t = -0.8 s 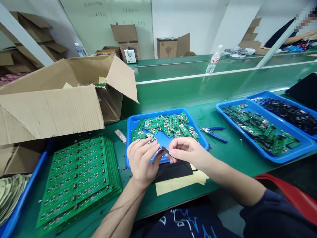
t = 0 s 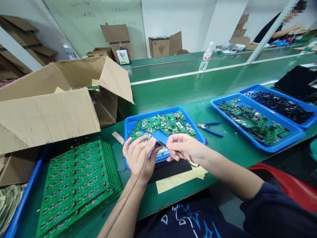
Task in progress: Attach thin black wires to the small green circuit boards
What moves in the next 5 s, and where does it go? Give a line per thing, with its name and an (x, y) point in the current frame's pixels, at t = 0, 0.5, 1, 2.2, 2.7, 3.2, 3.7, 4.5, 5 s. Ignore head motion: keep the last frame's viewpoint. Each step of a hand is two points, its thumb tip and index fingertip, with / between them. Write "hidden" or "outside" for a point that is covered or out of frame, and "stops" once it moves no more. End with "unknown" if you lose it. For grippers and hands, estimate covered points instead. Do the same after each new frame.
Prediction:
thin black wire strip: (177, 153) (168, 150) (172, 150) (166, 140) (168, 147) (167, 142) (168, 153) (169, 149) (168, 149)
small green circuit board: (158, 145) (160, 145) (156, 142) (165, 145) (167, 161) (161, 145) (154, 141) (156, 142) (159, 143)
left hand: (157, 146)/(157, 143) (162, 148)/(159, 143) (159, 145)/(155, 141) (165, 150)/(164, 142) (167, 154)/(167, 148) (164, 147)/(163, 141) (158, 144)/(155, 138) (158, 144)/(155, 142) (160, 146)/(157, 142)
right hand: (166, 146)/(170, 149) (163, 148)/(165, 144) (164, 145)/(168, 149) (169, 140)/(167, 143) (173, 143)/(165, 148) (169, 144)/(167, 143) (173, 145)/(167, 138) (164, 145)/(166, 146) (164, 147)/(166, 145)

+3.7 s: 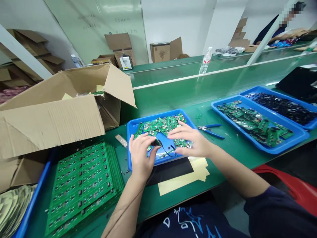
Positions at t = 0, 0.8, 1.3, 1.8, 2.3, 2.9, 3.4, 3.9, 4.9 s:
thin black wire strip: (168, 154) (170, 150) (168, 151) (164, 131) (162, 125) (208, 116) (206, 111) (203, 106) (165, 131)
small green circuit board: (155, 143) (157, 144) (160, 145) (155, 148) (160, 156) hidden hidden hidden hidden
small green circuit board: hidden hidden hidden hidden hidden hidden hidden (146, 141) (156, 148)
left hand: (159, 146)/(156, 140) (159, 146)/(156, 144) (161, 147)/(159, 144) (153, 142)/(157, 141) (159, 144)/(162, 150) (148, 145)/(142, 139) (150, 150)/(144, 143) (145, 138)/(146, 139) (159, 148)/(158, 144)
right hand: (174, 147)/(168, 140) (165, 146)/(167, 147) (164, 148)/(167, 147) (168, 141)/(167, 123) (165, 146)/(178, 118) (214, 129)/(219, 107) (243, 118)/(238, 108) (196, 122)/(219, 98) (167, 145)/(168, 119)

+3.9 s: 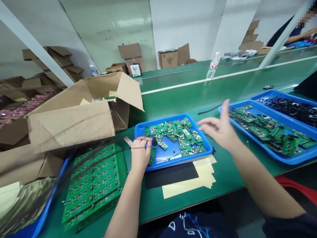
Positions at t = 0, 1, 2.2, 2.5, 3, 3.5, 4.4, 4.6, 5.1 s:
thin black wire strip: (209, 110) (170, 134) (172, 135) (172, 135) (172, 135) (188, 137) (172, 146) stops
small green circuit board: (153, 143) (161, 150) (161, 153) (160, 153) (167, 170) (163, 159) (167, 155) stops
left hand: (151, 140)/(153, 142) (164, 150)/(164, 146) (161, 145)/(158, 147) (160, 144)/(157, 146) (173, 159)/(176, 150) (167, 149)/(168, 147) stops
right hand: (202, 126)/(225, 102) (172, 148)/(174, 123) (178, 138)/(175, 125) (174, 148)/(172, 125) (181, 148)/(175, 121) (182, 137)/(178, 130) (174, 148)/(166, 143) (173, 147)/(166, 139) (174, 150)/(167, 133)

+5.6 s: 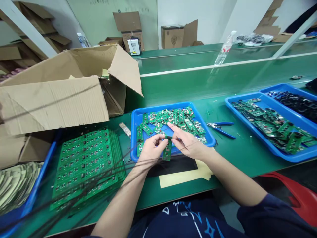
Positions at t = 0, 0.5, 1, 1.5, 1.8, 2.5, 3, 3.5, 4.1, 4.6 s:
thin black wire strip: (170, 138) (171, 138) (183, 148) (177, 137) (166, 129) (174, 132) (168, 141) (170, 140) (182, 150) (180, 151)
small green circuit board: (167, 149) (167, 149) (167, 148) (170, 152) (160, 139) (166, 138) (152, 129) (157, 132) (166, 137) (166, 138)
left hand: (168, 141)/(168, 140) (168, 140)/(167, 142) (168, 136)/(166, 143) (171, 141)/(171, 146) (161, 136)/(162, 136) (172, 142)/(170, 137) (158, 132)/(155, 125) (160, 136)/(160, 130) (166, 139)/(166, 134) (171, 142)/(166, 136)
right hand: (174, 141)/(167, 123) (173, 141)/(166, 124) (176, 138)/(169, 122) (181, 132)/(173, 125) (179, 135)/(175, 135) (175, 139)/(175, 139) (225, 132)/(192, 145) (220, 103)/(213, 125) (173, 141)/(167, 134) (172, 141)/(168, 137)

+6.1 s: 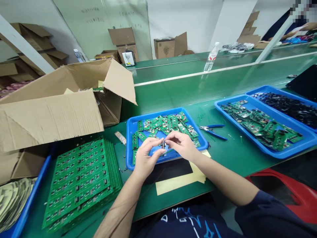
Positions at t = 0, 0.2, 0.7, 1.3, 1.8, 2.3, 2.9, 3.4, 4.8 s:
thin black wire strip: (164, 141) (166, 141) (169, 138) (168, 142) (166, 144) (165, 143) (165, 147) (165, 148) (192, 109)
small green circuit board: (163, 146) (165, 149) (164, 146) (165, 149) (162, 146) (155, 141) (160, 143) (160, 144) hidden
left hand: (165, 150)/(164, 143) (166, 150)/(166, 146) (166, 151)/(166, 143) (168, 154)/(169, 147) (164, 150)/(164, 144) (160, 144)/(159, 140) (160, 145)/(159, 141) (162, 146)/(159, 142) (148, 140)/(145, 136)
right hand: (165, 141)/(166, 143) (168, 140)/(166, 143) (171, 142)/(167, 127) (169, 143)/(170, 144) (168, 144)/(168, 148) (171, 153)/(162, 138) (164, 146)/(163, 145) (164, 147)/(166, 148) (196, 123)/(199, 102)

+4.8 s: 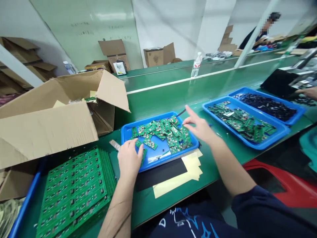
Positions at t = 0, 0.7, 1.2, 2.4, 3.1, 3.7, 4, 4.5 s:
thin black wire strip: (181, 113) (166, 132) (156, 146) (158, 149) (159, 145) (157, 145) (166, 145) (162, 146)
small green circuit board: hidden hidden (148, 149) (156, 158) (156, 154) (156, 153) (146, 146) (158, 158)
left hand: (143, 146)/(140, 142) (133, 150)/(132, 150) (147, 147)/(151, 146) (155, 149)/(155, 154) (157, 150)/(158, 147) (153, 147)/(157, 145) (151, 147)/(140, 136) (161, 152)/(163, 145)
right hand: (187, 126)/(187, 107) (218, 115)/(229, 96) (157, 143)/(160, 128) (161, 146)/(156, 137) (158, 150)/(157, 150) (160, 148)/(162, 150) (166, 143)/(166, 145) (164, 151)/(165, 153)

